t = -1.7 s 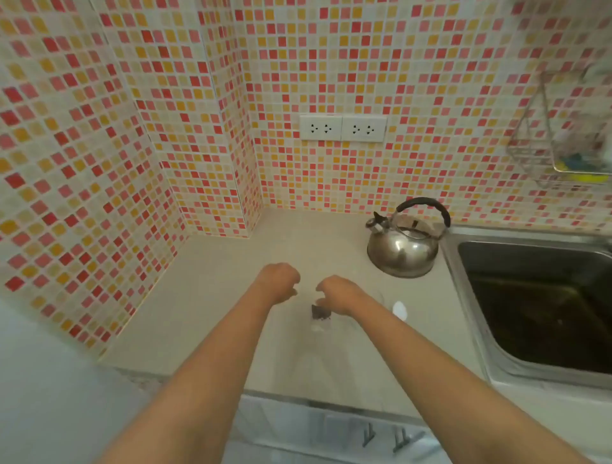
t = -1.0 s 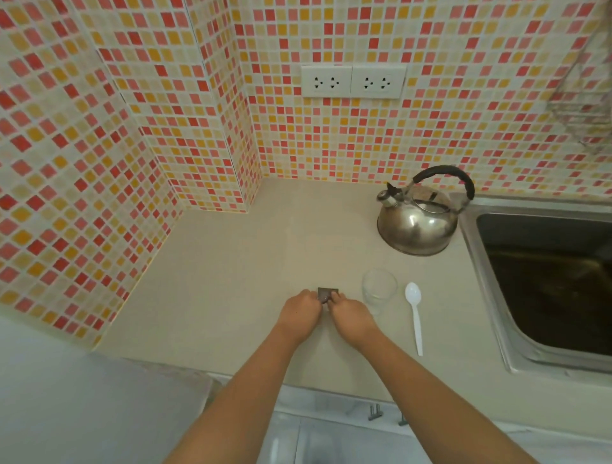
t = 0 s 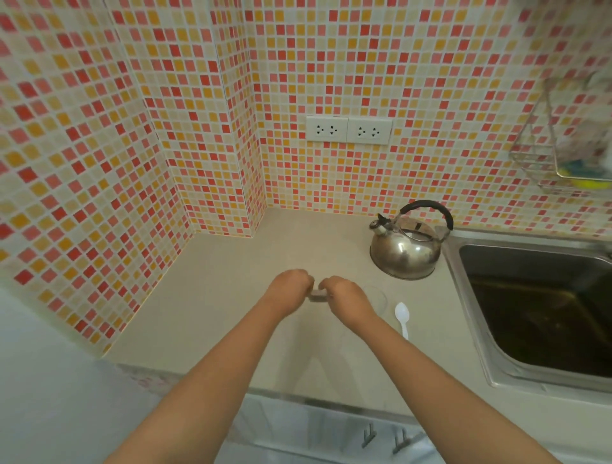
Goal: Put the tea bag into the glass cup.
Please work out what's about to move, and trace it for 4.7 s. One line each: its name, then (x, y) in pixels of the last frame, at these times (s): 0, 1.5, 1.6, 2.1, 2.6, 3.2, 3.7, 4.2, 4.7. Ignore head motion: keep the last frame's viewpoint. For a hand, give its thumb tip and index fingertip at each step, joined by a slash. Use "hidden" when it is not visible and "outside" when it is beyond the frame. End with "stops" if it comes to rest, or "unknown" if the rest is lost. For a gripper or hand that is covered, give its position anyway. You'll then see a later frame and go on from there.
small clear tea sachet: (318, 296) (390, 283) (390, 282) (388, 288) (382, 294) (384, 282) (379, 281) (373, 279) (368, 280)
left hand: (298, 287)/(305, 288) (389, 289)/(386, 290) (390, 289)/(387, 289) (389, 294)/(386, 291) (385, 288)/(385, 289) (385, 285)/(388, 272) (395, 291)/(388, 267) (388, 289)/(380, 267) (384, 289)/(379, 269)
right hand: (333, 293)/(320, 287) (392, 279)/(390, 288) (393, 279)/(390, 288) (397, 287)/(391, 295) (395, 285)/(390, 294) (388, 284)/(396, 297) (394, 276)/(393, 286) (409, 297)/(406, 303) (410, 334)/(414, 335)

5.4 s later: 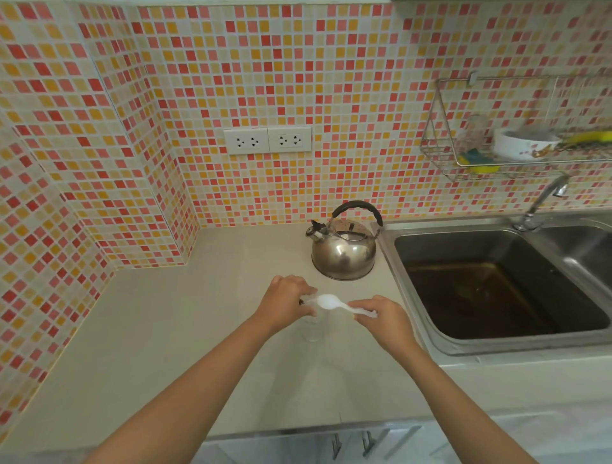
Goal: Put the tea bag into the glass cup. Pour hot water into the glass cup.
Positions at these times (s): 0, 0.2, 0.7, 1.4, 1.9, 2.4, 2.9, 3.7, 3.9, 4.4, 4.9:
small clear tea sachet: (308, 299) (309, 300) (317, 311) hidden hidden hidden hidden (311, 296) (314, 286) (311, 281) (315, 281)
white plastic spoon: (344, 306) (342, 307) (344, 312) (346, 313) (343, 312) (342, 311) (359, 330) (355, 335) stops
left hand: (318, 309)/(317, 286) (314, 308)/(316, 289) (297, 299)/(299, 306) (313, 304)/(310, 305) (309, 301)/(305, 304) (302, 297)/(312, 292) (308, 310)/(309, 290) (316, 304)/(314, 272) (322, 288)/(308, 265) (304, 278)/(304, 276) (306, 274)/(306, 274)
right hand: (353, 314)/(348, 304) (349, 315)/(345, 306) (351, 319)/(347, 311) (352, 314)/(346, 307) (353, 313)/(346, 306) (353, 314)/(349, 305) (360, 336)/(362, 339) (352, 307)/(356, 314) (317, 286)/(315, 294) (321, 277)/(319, 280) (322, 273)/(320, 274)

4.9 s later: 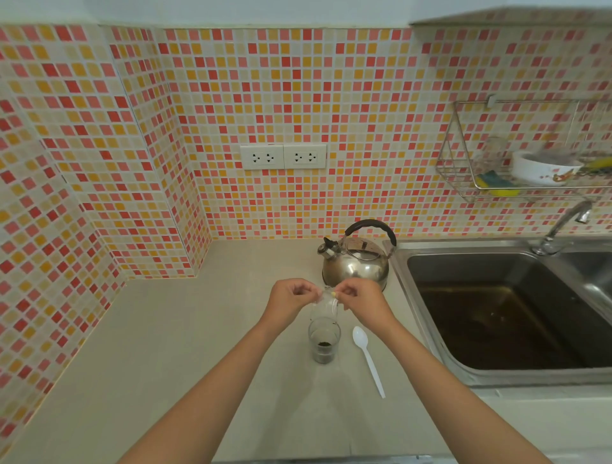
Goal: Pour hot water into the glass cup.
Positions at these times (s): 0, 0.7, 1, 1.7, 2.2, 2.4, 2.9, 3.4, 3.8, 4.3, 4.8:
small clear tea sachet: (327, 301) (324, 307) (322, 305) (271, 333) (270, 357) (270, 356) (276, 358) stops
left hand: (319, 295)/(319, 295) (319, 299)/(321, 299) (314, 302)/(320, 304) (261, 338)/(261, 338) (259, 363)/(263, 358) (260, 365)/(260, 357) (263, 333)/(263, 329) (313, 253)/(309, 248) (322, 243)/(316, 236) (329, 243)/(326, 247) (332, 233)/(331, 235)
right hand: (334, 294)/(333, 295) (330, 297)/(328, 300) (326, 300)/(323, 303) (288, 344)/(281, 343) (291, 364)/(285, 362) (293, 361)/(287, 356) (279, 347)/(284, 340) (364, 236)/(377, 228) (364, 236)/(369, 221) (364, 239)/(366, 235) (368, 227)/(368, 219)

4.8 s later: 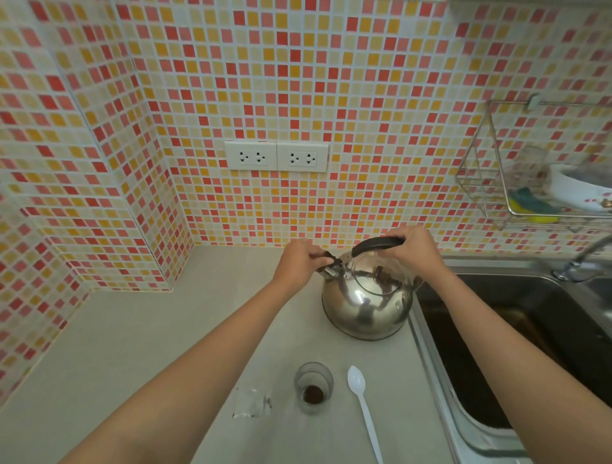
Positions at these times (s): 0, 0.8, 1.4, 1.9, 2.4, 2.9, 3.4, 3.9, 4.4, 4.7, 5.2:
steel kettle with black handle: (367, 297) (407, 391) (410, 397) (409, 395) (411, 395) (411, 397) (404, 394) (381, 339) (366, 308) (365, 303) (364, 303)
left hand: (330, 257)/(328, 258) (342, 363)/(329, 357) (337, 371)/(324, 362) (335, 368)/(322, 358) (339, 369)/(323, 361) (339, 370)/(323, 362) (336, 364)/(326, 360) (328, 307)/(326, 293) (322, 281)/(320, 272) (323, 273)/(323, 266) (326, 270)/(325, 263)
right hand: (374, 253)/(375, 243) (380, 336)/(376, 319) (365, 347)/(368, 330) (366, 343)/(367, 329) (367, 345)/(371, 330) (368, 346)/(371, 329) (380, 344)/(382, 333) (384, 294)/(382, 281) (375, 272)/(370, 263) (376, 266)/(371, 255) (381, 264)/(376, 254)

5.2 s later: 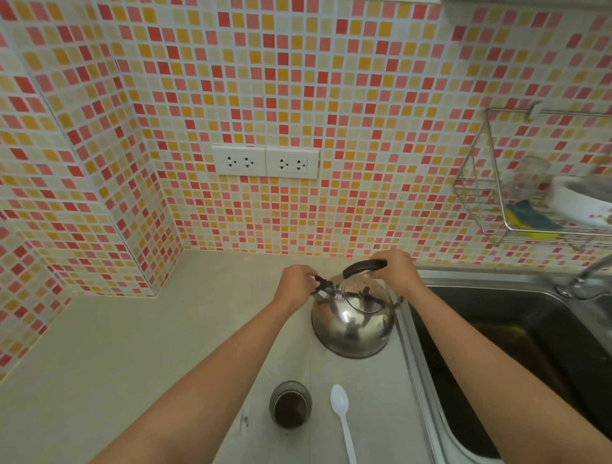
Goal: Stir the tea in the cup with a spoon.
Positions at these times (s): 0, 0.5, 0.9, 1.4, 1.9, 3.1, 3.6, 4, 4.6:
white plastic spoon: (344, 422) (344, 422) (348, 408) (370, 392) (308, 381) (319, 376) stops
left hand: (312, 282)/(312, 275) (303, 363)/(295, 338) (303, 452)/(286, 381) (302, 444)/(288, 391) (302, 440)/(291, 395) (298, 444)/(286, 390) stops
right hand: (370, 277)/(366, 266) (370, 357)/(372, 341) (350, 457)/(357, 452) (376, 430)/(374, 431) (295, 409)/(294, 403) (307, 391)/(305, 409) (301, 394)/(299, 411) (305, 388)/(304, 404) (303, 392)/(303, 406)

